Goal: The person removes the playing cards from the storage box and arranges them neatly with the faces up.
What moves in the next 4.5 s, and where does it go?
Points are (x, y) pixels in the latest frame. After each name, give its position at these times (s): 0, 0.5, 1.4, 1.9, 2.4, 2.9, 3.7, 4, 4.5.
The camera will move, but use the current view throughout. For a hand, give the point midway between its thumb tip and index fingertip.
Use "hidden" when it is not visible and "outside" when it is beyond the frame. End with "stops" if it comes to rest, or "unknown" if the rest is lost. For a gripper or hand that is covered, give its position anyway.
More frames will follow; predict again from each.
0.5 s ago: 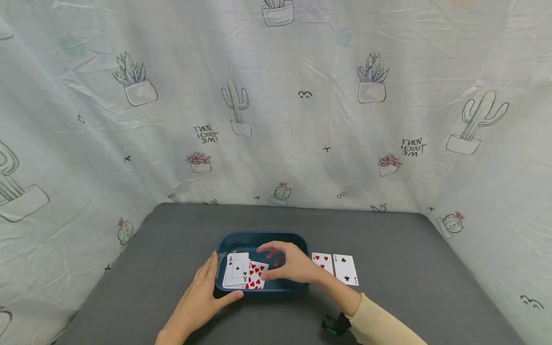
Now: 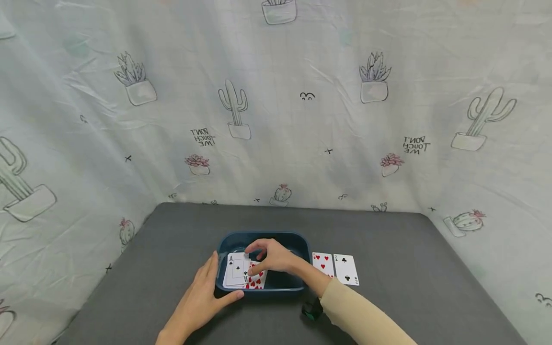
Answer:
ace of clubs playing card: (238, 267) (240, 286) (244, 281) (245, 282) (247, 283) (274, 279) (349, 274) (364, 272) (377, 269)
left hand: (225, 274) (235, 302) (232, 303) (235, 301) (237, 305) (238, 310) unknown
right hand: (244, 266) (253, 289) (251, 287) (253, 286) (255, 289) (283, 288) (361, 283) (374, 276) (387, 273)

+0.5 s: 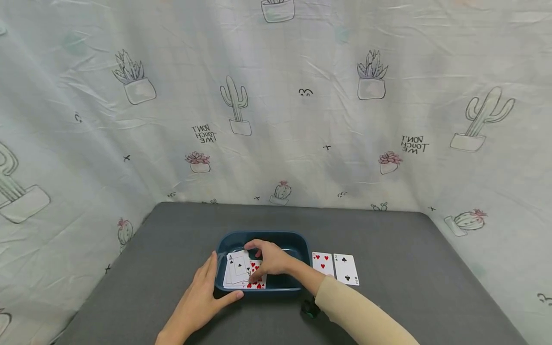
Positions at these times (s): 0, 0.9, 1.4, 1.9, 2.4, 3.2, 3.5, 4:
ace of clubs playing card: (239, 266) (242, 262) (242, 263) (244, 264) (266, 262) (336, 264) (352, 264) (365, 263)
right hand: (242, 265) (241, 264) (243, 263) (244, 265) (267, 266) (340, 270) (355, 266) (370, 266)

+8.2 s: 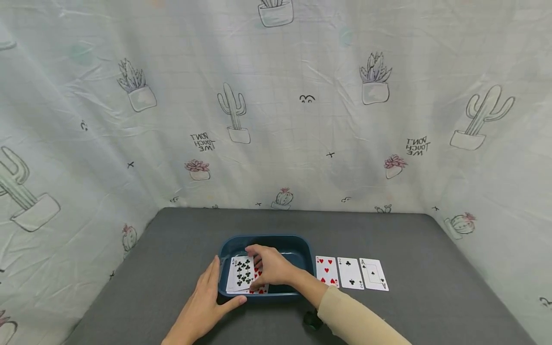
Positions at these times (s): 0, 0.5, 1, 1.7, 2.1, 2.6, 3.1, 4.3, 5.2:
ten of clubs playing card: (243, 272) (243, 274) (259, 268) (329, 281) (367, 276) (390, 278) (394, 280) (398, 289) (398, 289)
right hand: (243, 270) (244, 273) (262, 265) (334, 281) (373, 276) (396, 277) (399, 281) (390, 279) (264, 280)

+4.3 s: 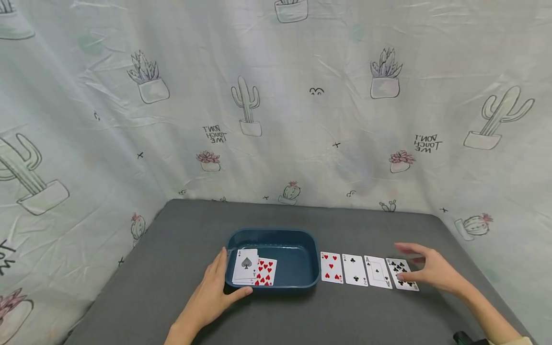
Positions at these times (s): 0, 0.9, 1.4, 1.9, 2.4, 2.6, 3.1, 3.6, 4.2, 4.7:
right hand: (395, 263) (275, 258) (256, 259) (250, 264) (249, 265) (249, 264) (245, 269) (246, 263) stops

